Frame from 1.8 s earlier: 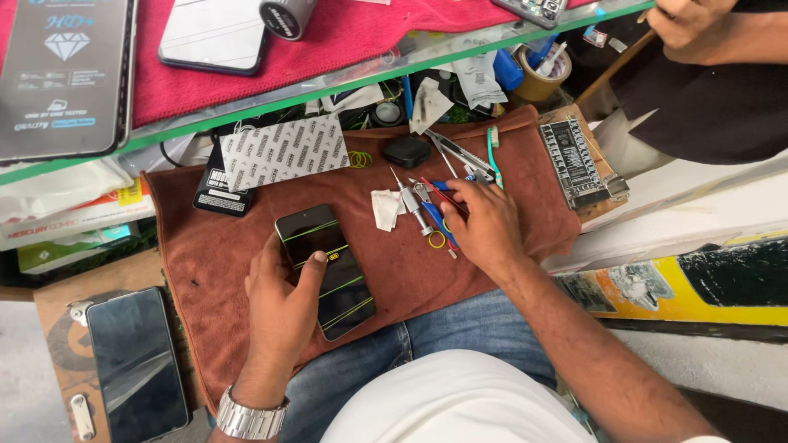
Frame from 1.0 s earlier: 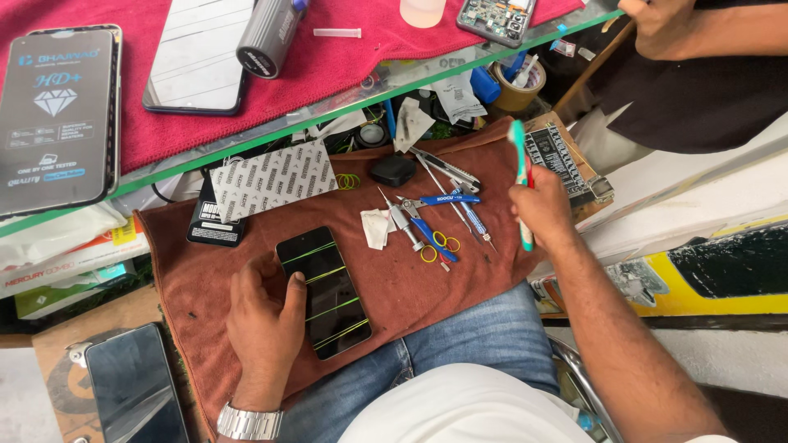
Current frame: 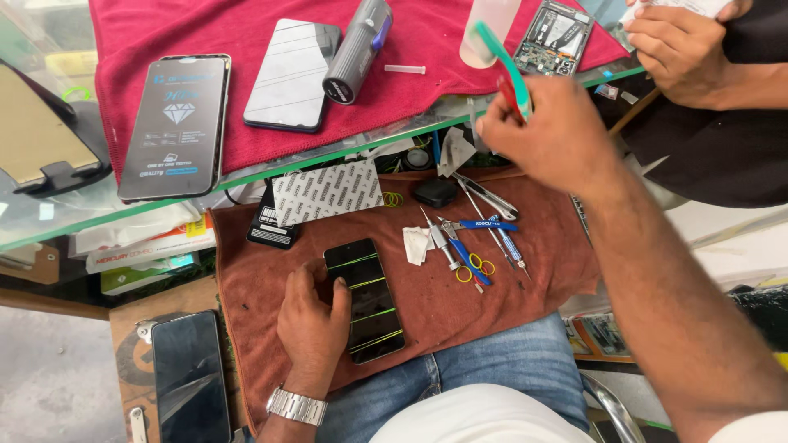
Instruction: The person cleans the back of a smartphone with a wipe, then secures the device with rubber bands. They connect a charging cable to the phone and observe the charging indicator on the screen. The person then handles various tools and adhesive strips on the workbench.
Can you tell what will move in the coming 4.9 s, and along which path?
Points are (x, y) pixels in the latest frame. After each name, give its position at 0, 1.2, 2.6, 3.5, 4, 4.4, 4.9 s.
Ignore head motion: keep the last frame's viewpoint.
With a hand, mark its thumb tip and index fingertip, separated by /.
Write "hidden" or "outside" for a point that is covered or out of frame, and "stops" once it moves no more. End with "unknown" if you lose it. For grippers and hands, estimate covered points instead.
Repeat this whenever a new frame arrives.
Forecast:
teal toothbrush: (511, 68) (429, 65) (439, 86) stops
red tweezers: (508, 96) hidden (461, 82) stops
blue-handled cutting pliers: (465, 237) (465, 237) (465, 237) (465, 237) (490, 208) (505, 222) (489, 233)
blue precision screwdriver: (511, 247) (511, 247) (511, 247) (511, 247) (511, 247) (511, 247) (532, 267)
thin metal pry tool: (483, 217) (483, 217) (483, 217) (483, 217) (483, 217) (483, 217) (499, 237)
right hand: (488, 123)/(503, 132) (434, 91)/(437, 85) (401, 169)/(401, 165) (489, 241)/(478, 212) (503, 209)/(500, 201) (489, 228)/(508, 207) (490, 224)/(510, 208)

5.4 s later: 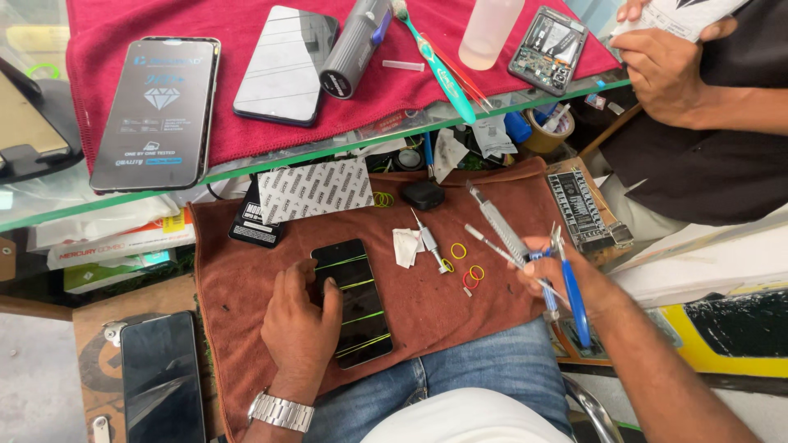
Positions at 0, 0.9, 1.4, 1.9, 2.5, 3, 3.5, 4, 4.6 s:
blue-handled cutting pliers: (563, 265) (393, 28) (397, 74) (397, 74) (397, 74) (397, 74) (413, 113) (418, 74) (383, 42)
blue precision screwdriver: (548, 293) (435, 58) (418, 63) (418, 63) (418, 63) (418, 63) (418, 63) (411, 68) (406, 72)
silver utility knife: (501, 226) outside outside (477, 78) (513, 48) (422, 14) (434, 29) stops
thin metal pry tool: (507, 258) hidden hidden (406, 3) stops
right hand: (527, 270)/(513, 267) (420, 46)/outside outside (443, 91)/(417, 102) (526, 1)/(504, 53) (412, 41)/outside (433, 144)/(396, 83) (428, 89)/(439, 71) (406, 61)/(408, 61)

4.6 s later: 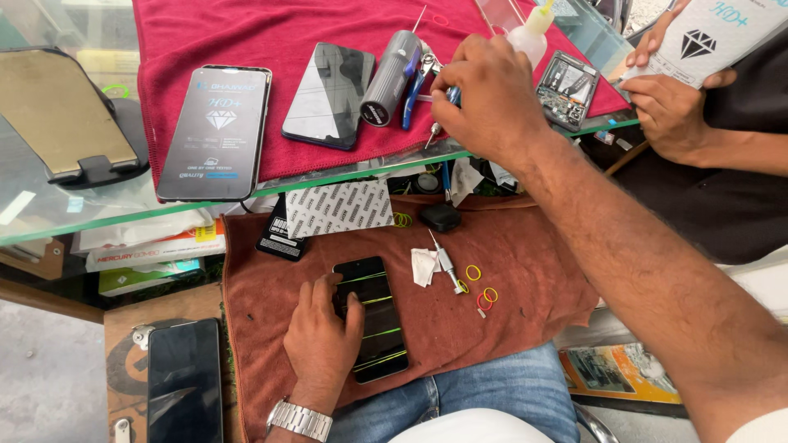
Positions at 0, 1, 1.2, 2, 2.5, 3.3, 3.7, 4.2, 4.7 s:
blue-handled cutting pliers: (428, 81) (417, 107) stops
gray precision screwdriver: (445, 260) (445, 260) (445, 260) (445, 260) (441, 255) (425, 88) stops
white wipe: (424, 266) (424, 266) (424, 266) (424, 266) (424, 266) (424, 266) (422, 265) (452, 257) (468, 250)
right hand: (442, 97)/(444, 96) outside outside (544, 70)/(554, 59) (443, 264)/(442, 245) (488, 166)/(479, 150) (427, 267)/(430, 257) (469, 251)/(476, 240) (495, 271)/(494, 262)

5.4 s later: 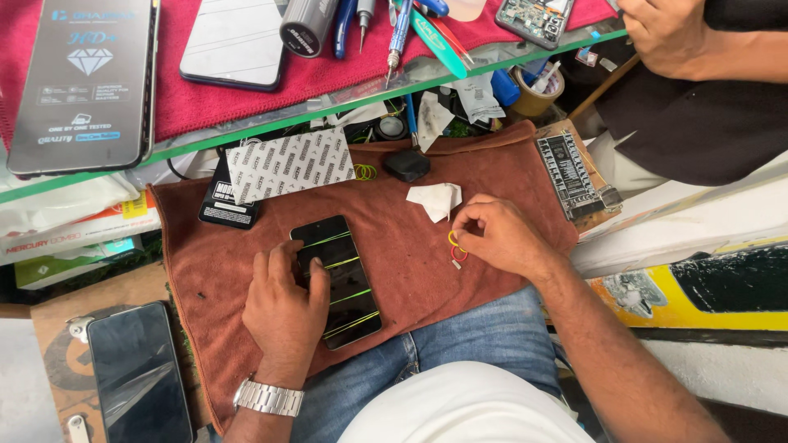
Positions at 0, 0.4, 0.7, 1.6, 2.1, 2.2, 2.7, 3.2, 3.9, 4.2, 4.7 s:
yellow and red rubber bands: (457, 241) (467, 248) (454, 250) (371, 169) (374, 40) stops
yellow-green rubber bands: (364, 172) (364, 172) (364, 172) (369, 169) (374, 40) stops
white printed paper sleeve: (291, 164) (291, 164) (291, 164) (291, 164) (291, 164) (291, 164) (289, 165) (275, 159) (512, 230) (501, 230) (409, 287)
black Mobiguard screen protector: (232, 194) (232, 194) (232, 194) (232, 194) (232, 194) (232, 194) (232, 194) (232, 194) (243, 145) (272, 146) (467, 313)
left hand: (316, 260)/(298, 243) (317, 261)/(299, 245) (317, 261)/(299, 244) (317, 259)/(298, 243) (317, 260)/(298, 243) (316, 261)/(298, 244) (316, 259)/(297, 241) (315, 261)/(296, 244) (264, 182)/(205, 150) (291, 178)/(227, 140) (403, 248)/(395, 228)
right hand: (456, 238)/(458, 235) (472, 246)/(466, 241) (460, 253)/(459, 246) (372, 171)/(372, 163) (384, 43)/(389, 35) (381, 40)/(387, 30) (332, 193)/(326, 168) (293, 157)/(289, 118) (528, 243)/(527, 227) (517, 249)/(509, 230) (469, 301)/(441, 288)

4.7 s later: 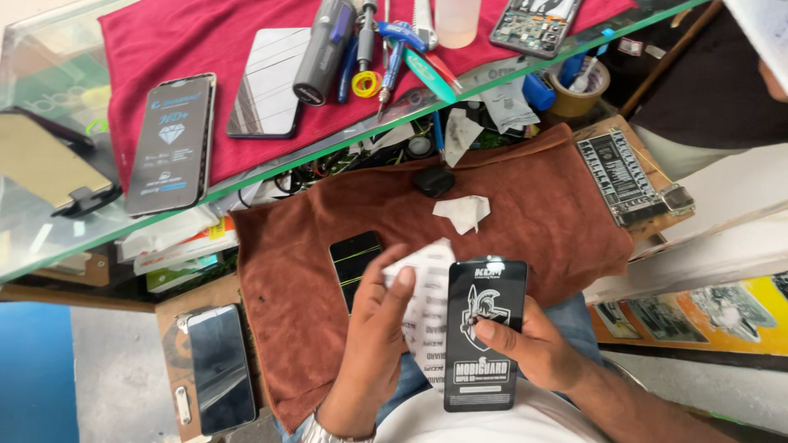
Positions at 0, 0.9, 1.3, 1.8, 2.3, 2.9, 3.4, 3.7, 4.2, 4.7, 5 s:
white wipe: (462, 212) (462, 212) (462, 212) (462, 212) (462, 212) (462, 212) (450, 221) (443, 276) hidden hidden hidden
white printed paper sleeve: (425, 308) (425, 277) (456, 321) (482, 312) (475, 320) (387, 287) (288, 161) (230, 87) stops
black Mobiguard screen protector: (484, 335) (506, 285) (562, 262) (598, 250) (493, 280) hidden hidden hidden hidden hidden hidden
small black earbud case: (433, 181) (433, 181) (433, 181) (433, 181) (433, 181) (433, 181) (433, 181) (433, 181) (427, 190) (478, 118) hidden
left hand: (404, 275)/(410, 253) (406, 293)/(363, 262) (453, 329)/(457, 317) (446, 326)/(448, 320) (434, 324)/(439, 315) (344, 247)/(332, 223) unknown
right hand: (485, 322)/(462, 309) (513, 286)/(490, 286) (574, 268)/(559, 235) (603, 273)/(598, 247) (501, 308)/(558, 242) (485, 281)/(503, 242) (459, 265)/(462, 231) (478, 276)/(465, 264) (418, 210)/(439, 167) (454, 122)/(475, 108) (455, 138)/(469, 109)

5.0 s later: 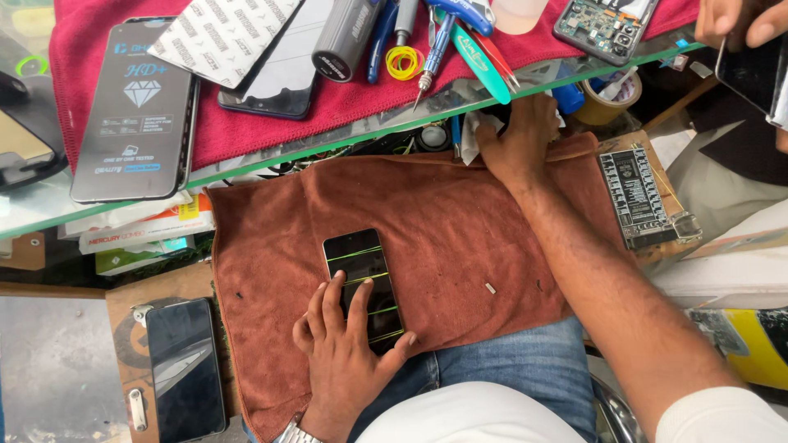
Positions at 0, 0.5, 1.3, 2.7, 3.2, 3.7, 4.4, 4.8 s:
black mat with white printed diagram: (637, 197) (637, 197) (637, 197) (637, 197) (639, 196) (641, 195) (598, 204) (563, 229)
left hand: (412, 335)/(365, 284) (406, 328)/(365, 284) (402, 323)/(364, 283) (384, 300)/(344, 265) unknown
right hand: (475, 123)/(498, 92) (456, 142)/(471, 130) (486, 137)/(484, 111) (590, 10)/(596, 16) (575, 12)/(587, 8) (590, 172)/(610, 150) (581, 216)/(619, 176) (617, 228)/(533, 198)

